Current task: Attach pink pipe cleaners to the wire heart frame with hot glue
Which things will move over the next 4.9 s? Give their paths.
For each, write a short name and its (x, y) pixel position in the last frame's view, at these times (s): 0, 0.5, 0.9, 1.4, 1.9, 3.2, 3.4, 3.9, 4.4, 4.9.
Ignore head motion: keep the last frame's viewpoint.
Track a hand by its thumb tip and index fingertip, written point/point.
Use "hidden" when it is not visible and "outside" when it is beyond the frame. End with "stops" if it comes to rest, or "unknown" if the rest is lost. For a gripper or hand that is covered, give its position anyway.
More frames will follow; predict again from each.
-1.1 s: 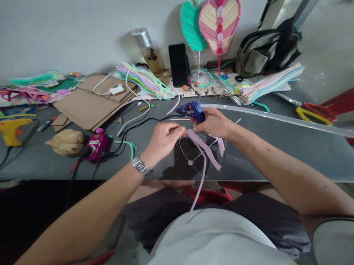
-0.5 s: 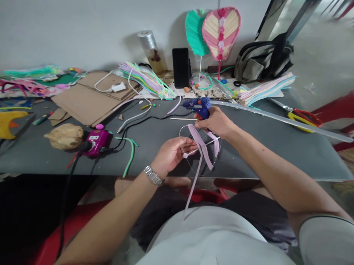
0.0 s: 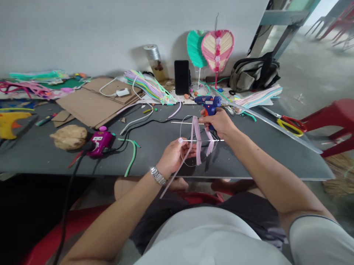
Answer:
blue hot glue gun: (210, 105) (209, 109) (197, 120) (195, 121) (205, 122) (207, 136) (207, 136) (218, 129) (267, 135) (258, 136)
wire heart frame with pink pipe cleaners: (199, 142) (196, 147) (190, 155) (185, 154) (185, 154) (186, 152) (187, 153) (189, 152) (183, 149) (189, 149)
left hand: (191, 140)/(189, 144) (181, 149)/(185, 147) (174, 176)/(168, 160) (182, 170)/(178, 176) (180, 167)/(184, 167) (179, 160)/(184, 159) (178, 154)/(181, 154) (181, 152)/(183, 153) (174, 149)/(175, 152) (178, 147)/(181, 149)
right hand: (198, 122)/(203, 114) (197, 126)/(202, 119) (190, 136)/(192, 129) (188, 136)/(190, 129) (191, 133)/(196, 128) (195, 146)/(193, 140) (195, 147)/(193, 140) (205, 139)/(206, 135) (256, 133)/(257, 138) (240, 154)/(240, 143)

